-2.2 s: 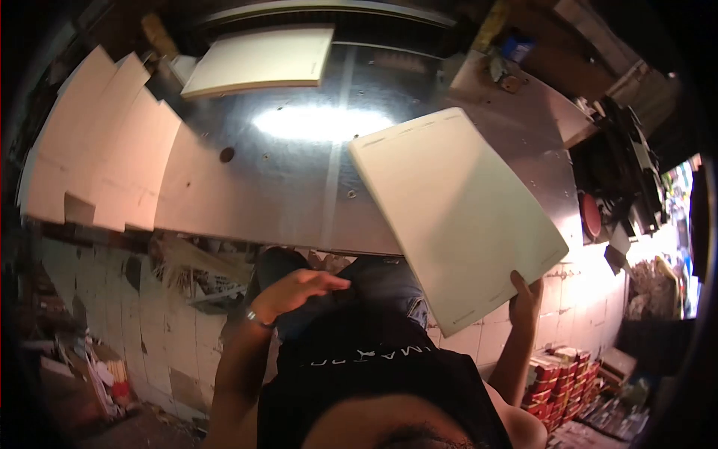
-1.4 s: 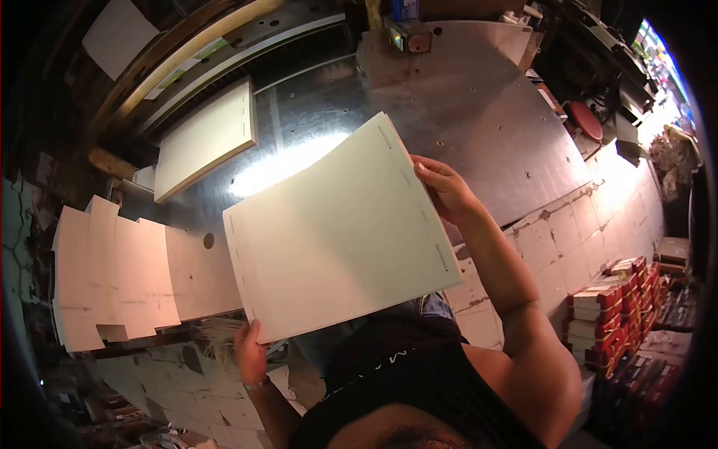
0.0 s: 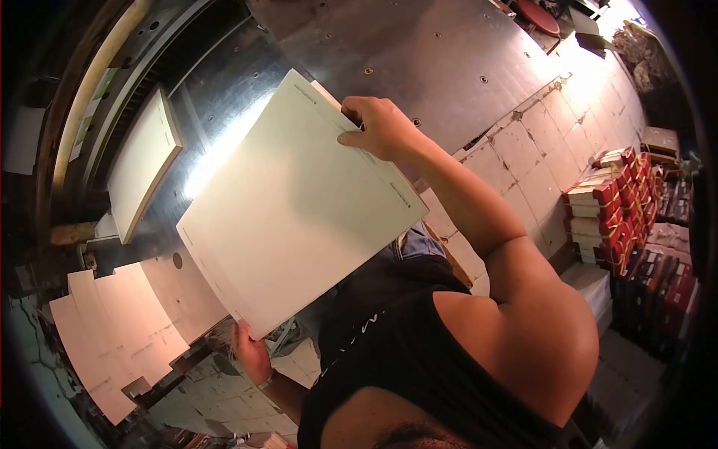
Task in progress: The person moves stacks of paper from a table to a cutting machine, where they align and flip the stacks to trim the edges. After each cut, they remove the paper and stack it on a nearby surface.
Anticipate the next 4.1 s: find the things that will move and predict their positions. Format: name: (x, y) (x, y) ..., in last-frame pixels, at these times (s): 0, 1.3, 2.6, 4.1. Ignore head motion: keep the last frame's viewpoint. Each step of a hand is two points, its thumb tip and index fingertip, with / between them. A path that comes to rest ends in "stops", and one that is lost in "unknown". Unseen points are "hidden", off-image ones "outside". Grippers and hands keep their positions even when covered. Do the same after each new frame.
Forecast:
stack of white printed paper sheets: (294, 204) (271, 220) (156, 214) (186, 215)
left hand: (235, 322)/(242, 312) (208, 299)/(218, 290) (141, 338)/(153, 329) (162, 316)/(148, 297)
right hand: (346, 138)/(350, 121) (406, 130)/(387, 148) (364, 10)/(355, 22) (306, 109)/(293, 81)

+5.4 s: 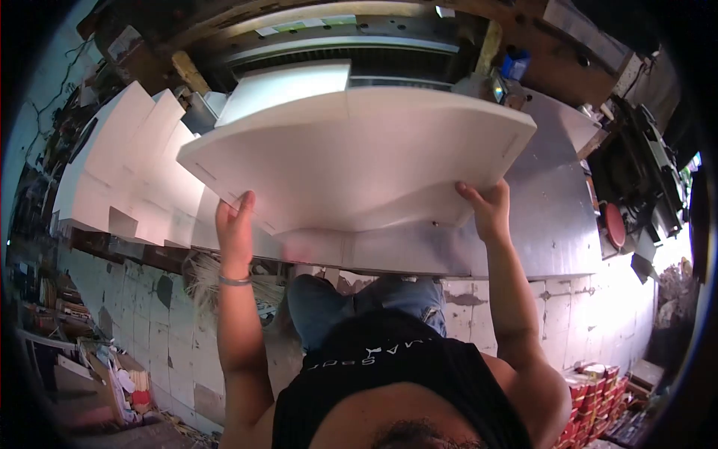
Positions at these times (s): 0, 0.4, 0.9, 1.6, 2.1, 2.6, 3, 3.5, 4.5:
stack of white printed paper sheets: (357, 159) (349, 164) (352, 159) (339, 161) (324, 168) (264, 147) (305, 140) (314, 119) (314, 120)
left hand: (246, 190)/(247, 179) (236, 203)/(231, 192) (234, 199)/(230, 186) (236, 196)/(229, 183) (238, 199)/(232, 184) (232, 216)/(206, 203) (224, 182)/(235, 179) (217, 166)/(219, 147) (244, 171)/(245, 149)
right hand: (459, 187)/(465, 174) (469, 183)/(479, 163) (467, 173)/(472, 161) (433, 109)/(420, 22) (314, 136)/(303, 102) (320, 73)/(302, 43) (401, 78)/(393, 51) (415, 131)/(418, 117) (423, 158)/(425, 132)

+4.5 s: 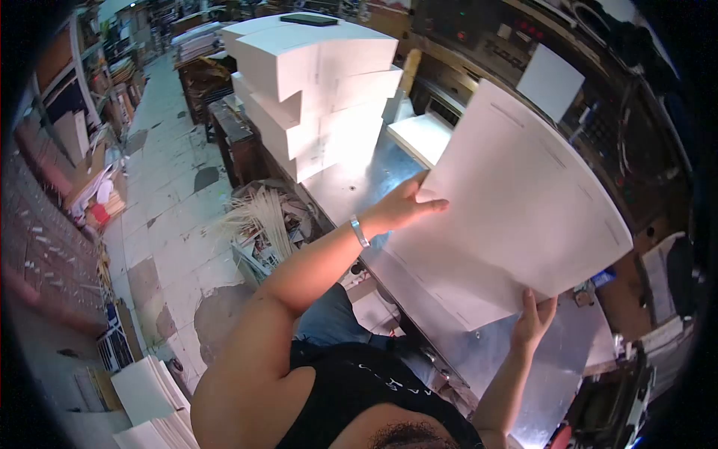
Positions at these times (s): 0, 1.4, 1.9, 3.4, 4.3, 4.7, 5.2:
stack of white printed paper sheets: (505, 213) (491, 231) (485, 231) (481, 238) (505, 224) (449, 275) (447, 295)
left hand: (447, 196)/(452, 183) (430, 200)/(431, 197) (424, 200)/(426, 195) (426, 211)/(430, 200) (406, 215)/(409, 207) (463, 201)/(472, 184) (469, 250)/(481, 238)
right hand: (530, 289)/(540, 275) (533, 282)/(540, 276) (531, 286)/(538, 274) (609, 256)/(612, 190) (620, 282)/(631, 232) (516, 357)/(525, 343) (477, 375)/(477, 366)

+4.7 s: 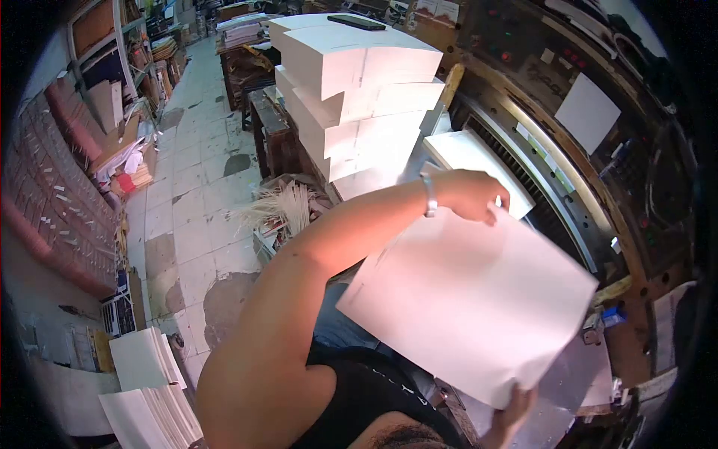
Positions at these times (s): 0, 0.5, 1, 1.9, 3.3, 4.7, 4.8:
stack of white printed paper sheets: (466, 294) (460, 314) (455, 306) (488, 235) (479, 164) stops
left hand: (490, 223)/(501, 207) (489, 272)/(502, 262) (348, 227)/(337, 213) (415, 202)/(417, 195) (457, 147)/(457, 156) (475, 167)/(455, 169) (475, 167)/(453, 169)
right hand: (516, 386)/(527, 373) (474, 398)/(477, 389) (473, 383)/(476, 373) (507, 313)/(511, 303) (521, 203)/(526, 208) (503, 212)/(535, 199) (540, 213)/(548, 233)

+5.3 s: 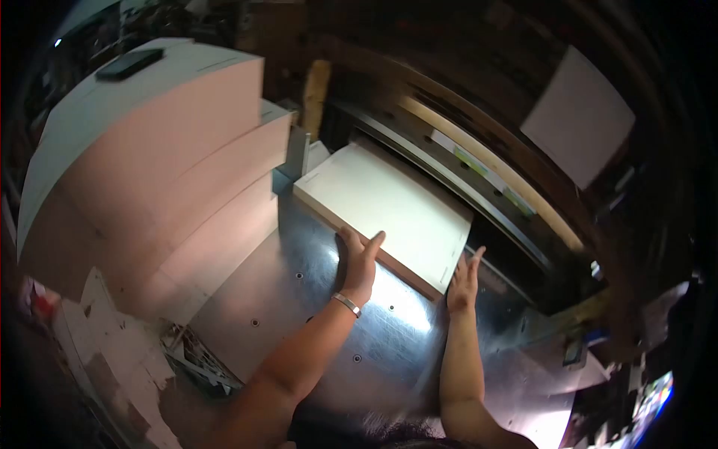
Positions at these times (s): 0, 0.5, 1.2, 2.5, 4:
stack of white printed paper sheets: (387, 211) (400, 217) (402, 221) (396, 222) (397, 226)
left hand: (378, 233)/(348, 231) (375, 238)/(379, 237) (381, 241)/(388, 239) (384, 243)/(388, 240) (460, 245)/(460, 213)

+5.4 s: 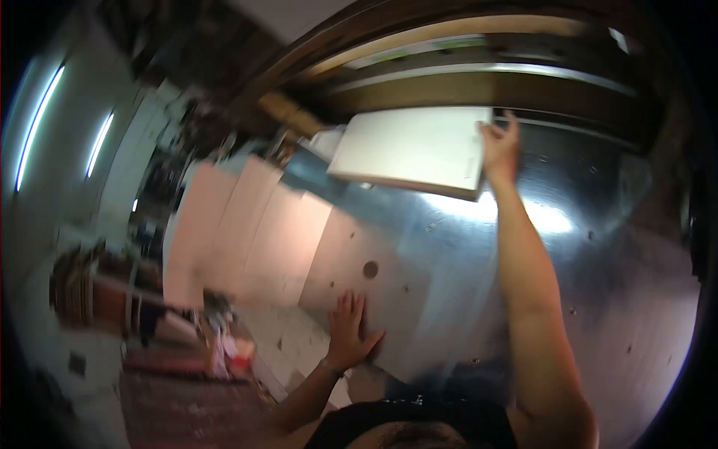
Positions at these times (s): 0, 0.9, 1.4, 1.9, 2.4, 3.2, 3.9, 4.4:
left hand: (382, 330)/(361, 294) (382, 330)/(358, 297) (374, 338)/(352, 304) (333, 414)/(334, 409) outside outside stops
right hand: (479, 125)/(508, 114) (488, 126)/(490, 107) (464, 218)/(456, 195) (448, 272)/(440, 250) (431, 288)/(427, 266) (459, 295)/(499, 273) (441, 326)/(481, 303) (437, 376)/(404, 346)

